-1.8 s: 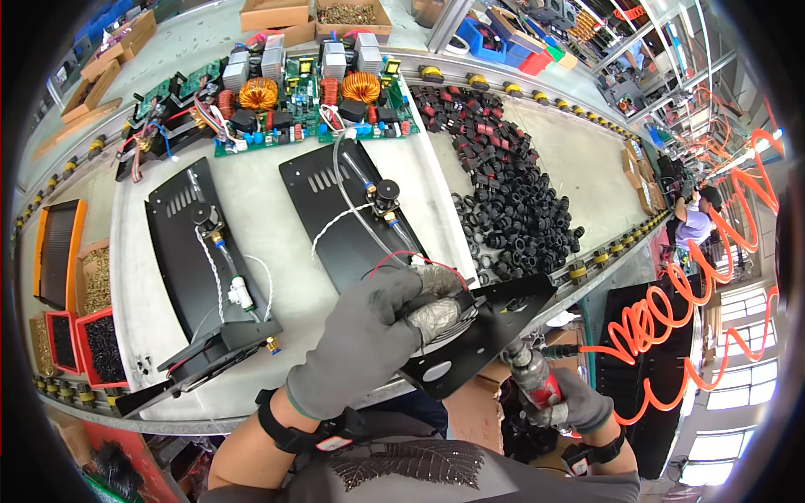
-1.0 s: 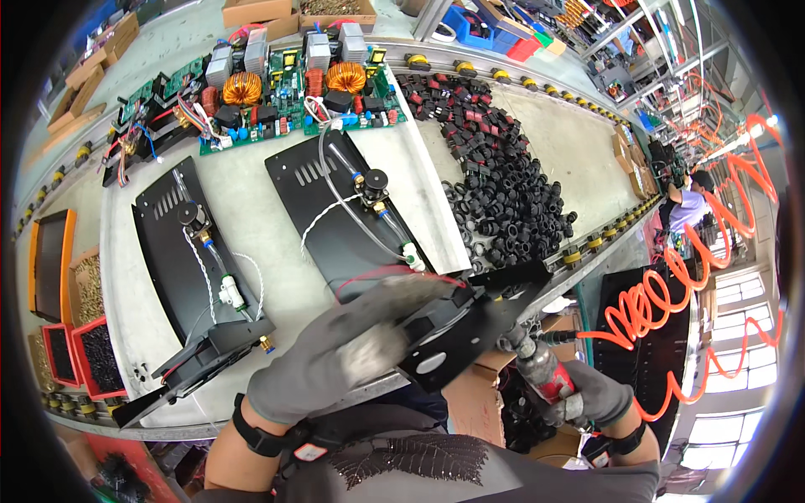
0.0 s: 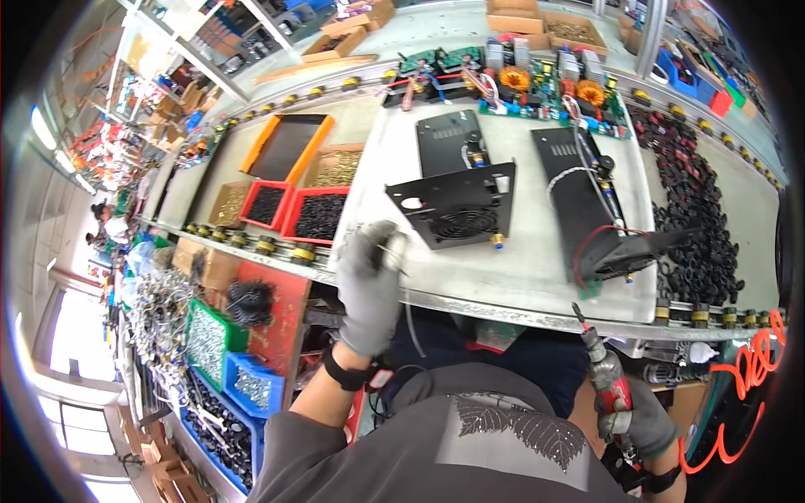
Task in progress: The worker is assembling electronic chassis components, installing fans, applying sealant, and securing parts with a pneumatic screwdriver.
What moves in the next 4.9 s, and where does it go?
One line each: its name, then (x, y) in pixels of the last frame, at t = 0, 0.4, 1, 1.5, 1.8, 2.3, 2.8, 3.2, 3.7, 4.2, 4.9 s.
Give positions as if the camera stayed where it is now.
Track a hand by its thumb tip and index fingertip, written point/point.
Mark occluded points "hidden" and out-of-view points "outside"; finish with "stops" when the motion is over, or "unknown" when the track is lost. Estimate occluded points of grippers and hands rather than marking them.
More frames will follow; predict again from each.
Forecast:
red and silver pneumatic screwdriver: (609, 380) (557, 344) (536, 343) (536, 341) (522, 347) (537, 350) (567, 357) (623, 373) (611, 362) (609, 354) (613, 381)
left hand: (396, 244)/(389, 231) (389, 224)/(383, 219) (389, 236)/(390, 228) (398, 244)/(402, 234) (455, 270)/(465, 255) (476, 254)/(485, 239) (529, 266)/(532, 245) (608, 289)/(602, 239) (586, 263)/(583, 245) (590, 265)/(585, 249) (560, 298)/(549, 236)
right hand: (605, 425)/(603, 407) (561, 386)/(550, 356) (545, 387)/(537, 364) (540, 385)/(533, 362) (530, 396)/(527, 365) (533, 402)/(528, 380) (562, 411)/(553, 387) (604, 421)/(607, 407) (598, 413)/(596, 395) (595, 403)/(590, 384) (601, 428)/(601, 414)

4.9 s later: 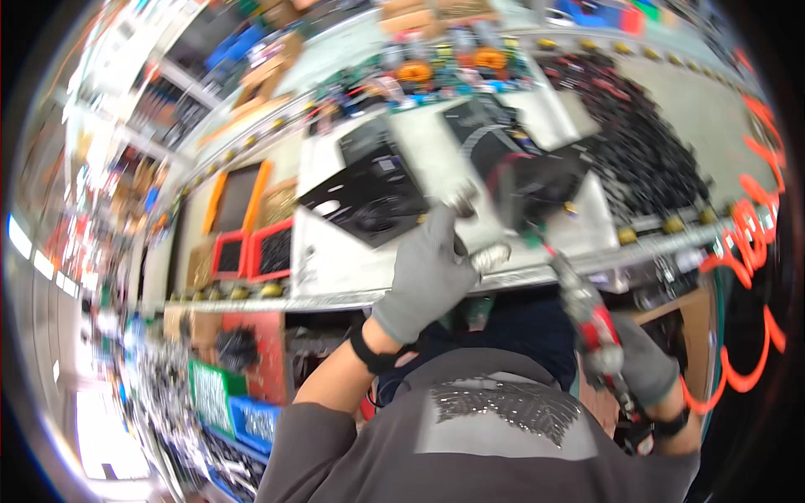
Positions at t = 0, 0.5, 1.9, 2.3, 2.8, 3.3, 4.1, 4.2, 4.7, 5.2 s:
red and silver pneumatic screwdriver: (586, 317) (496, 312) (511, 312) (538, 316) (566, 307) (565, 306) (559, 335) (537, 330) (447, 310) (476, 312)
left hand: (499, 253)/(469, 200) (324, 253)/(313, 250) (440, 233)/(451, 249) (469, 230)/(479, 242) (511, 213)/(501, 194) (522, 213)/(507, 196) (324, 276)/(317, 265) (318, 266)/(312, 257) (327, 271)/(335, 260) (405, 249)/(416, 253)
right hand: (590, 367)/(588, 354) (515, 357)/(508, 338) (521, 357)/(515, 340) (546, 365)/(540, 349) (565, 346)/(567, 342) (560, 345)/(563, 346) (557, 368)/(560, 352) (544, 369)/(546, 353) (470, 353)/(468, 334) (491, 356)/(489, 338)

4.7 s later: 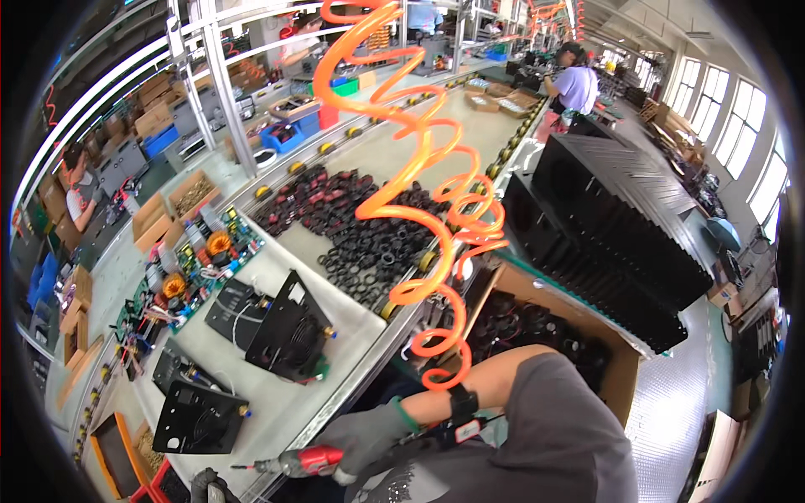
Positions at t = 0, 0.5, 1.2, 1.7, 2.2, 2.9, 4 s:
red and silver pneumatic screwdriver: (306, 462) (324, 449) (399, 364) (391, 357) (488, 353) hidden hidden
black metal chassis with fan: (279, 329) (279, 329) (276, 329) (275, 328) (251, 353) (264, 345) (264, 345)
left hand: (213, 486)/(213, 475) (240, 443)/(251, 440) (307, 381)/(260, 348) (308, 377)/(292, 344) (278, 402)/(268, 371) (275, 455)/(251, 436) (281, 459)/(261, 449)
right hand: (346, 476)/(337, 465) (361, 467)/(353, 457) (414, 396)/(420, 386) (405, 384)/(416, 380) (513, 366)/(514, 341) (459, 368)/(468, 352) (290, 238)/(284, 230)

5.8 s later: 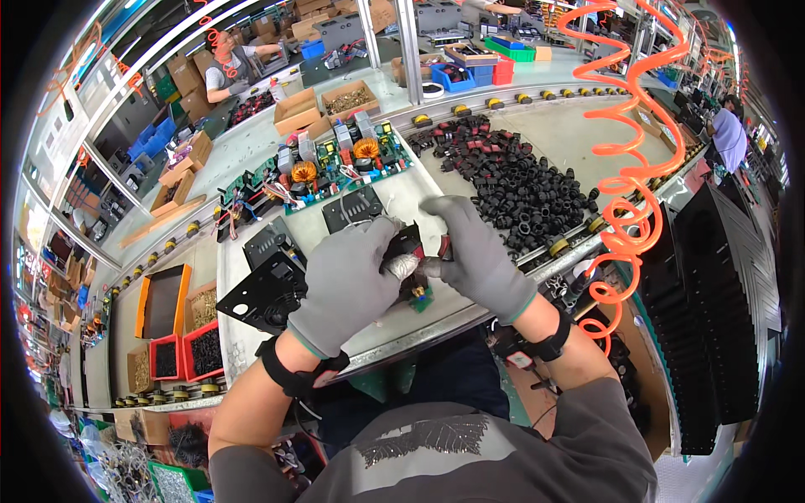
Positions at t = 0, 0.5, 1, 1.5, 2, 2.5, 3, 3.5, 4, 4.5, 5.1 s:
black metal chassis with fan: (377, 239) (384, 255) (364, 248) (364, 248) (364, 248) (364, 248) (364, 248) (381, 259) (330, 262) (332, 271) (332, 271)
black metal chassis with fan: (267, 283) (267, 283) (267, 283) (283, 269) (272, 277) (278, 277) (263, 285) stops
red rocker switch: (444, 246) (370, 283) (287, 323) (286, 301) (304, 305) (291, 293) (247, 301) stops
black plastic cable gland: hidden hidden hidden hidden hidden hidden hidden hidden hidden (436, 265) (427, 301)
black plastic cable gland: hidden hidden hidden hidden hidden hidden hidden hidden hidden (427, 282) (405, 328)
left hand: (413, 258)/(395, 232) (400, 246)/(397, 216) (294, 345)/(295, 307) (270, 291)/(274, 255) (267, 315)/(265, 281) (280, 307)/(269, 280) (253, 295)/(227, 256) (487, 286)/(472, 247) (418, 279)/(414, 252) (412, 250)/(431, 250) (407, 285)/(425, 286)
right hand: (423, 256)/(425, 213) (400, 262)/(393, 211) (297, 340)/(245, 295) (294, 314)/(272, 285) (290, 319)/(313, 302) (294, 316)/(291, 265) (412, 299)/(417, 282) (538, 211)/(552, 204) (528, 193)/(540, 191) (463, 210)/(461, 205) (517, 205)/(524, 203)

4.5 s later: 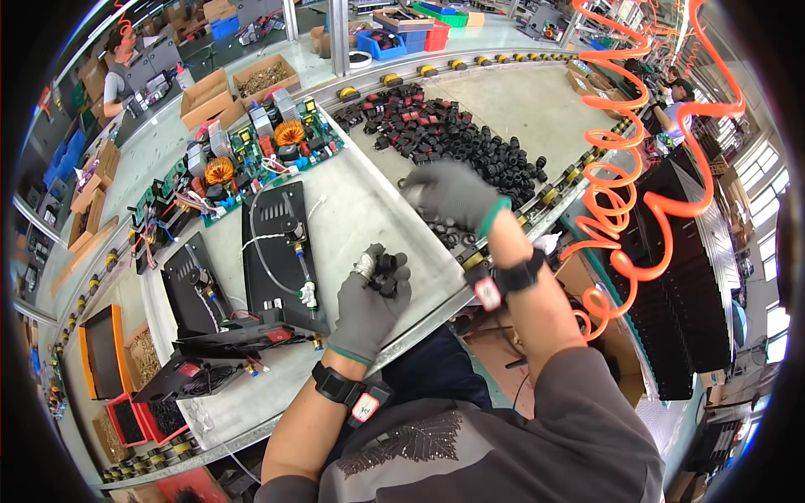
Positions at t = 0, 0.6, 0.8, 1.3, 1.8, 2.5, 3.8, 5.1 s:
black metal chassis with fan: (199, 321) (199, 321) (199, 321) (199, 321) (202, 325) (189, 347) (187, 343) (188, 337)
black plastic cable gland: (391, 264) (394, 313) (367, 363) (171, 402) (163, 400) (151, 396) stops
black plastic cable gland: (384, 284) (376, 348) hidden hidden hidden hidden hidden hidden
left hand: (361, 251)/(382, 247) (369, 299)/(387, 295) (361, 354)/(364, 343) (191, 393)/(167, 394) (166, 384)/(145, 381) (160, 385)/(144, 382) (154, 386)/(148, 376) (158, 382)/(140, 374)
right hand: (414, 197)/(410, 190) (463, 180)/(470, 177) (402, 190)/(406, 183) (264, 210)/(257, 197) (159, 331)/(157, 330) (158, 342)/(154, 350) (148, 348)/(149, 349) (147, 345)/(150, 340)

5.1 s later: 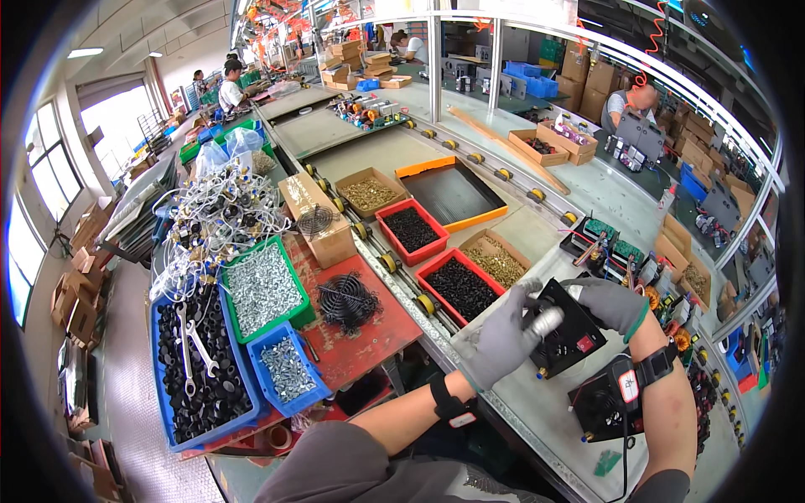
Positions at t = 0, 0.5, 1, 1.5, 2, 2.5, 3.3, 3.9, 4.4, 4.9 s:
black metal chassis with fan: (606, 402) (606, 402) (606, 402) (606, 402) (606, 402) (606, 402) (627, 398) stops
black plastic cable gland: (533, 306) (542, 311) (548, 310) (554, 310) stops
black plastic cable gland: hidden hidden hidden hidden hidden (535, 396) (602, 375) stops
left hand: (550, 314)/(545, 291) (560, 323)/(551, 290) (542, 322)/(553, 300) (527, 313)/(542, 298) (544, 414)/(552, 398) (525, 407)/(538, 387) (607, 384)/(604, 367) (599, 395)/(611, 377) (601, 386)/(605, 369) (603, 391)/(604, 380)
right hand: (568, 296)/(559, 291) (571, 304)/(563, 305) (567, 309)/(550, 296) (554, 287)/(552, 285) (631, 438)/(636, 426) (622, 439)/(626, 432) (626, 371)/(617, 357) (619, 371)/(615, 357) (614, 373)/(608, 354) (612, 361)/(600, 356)

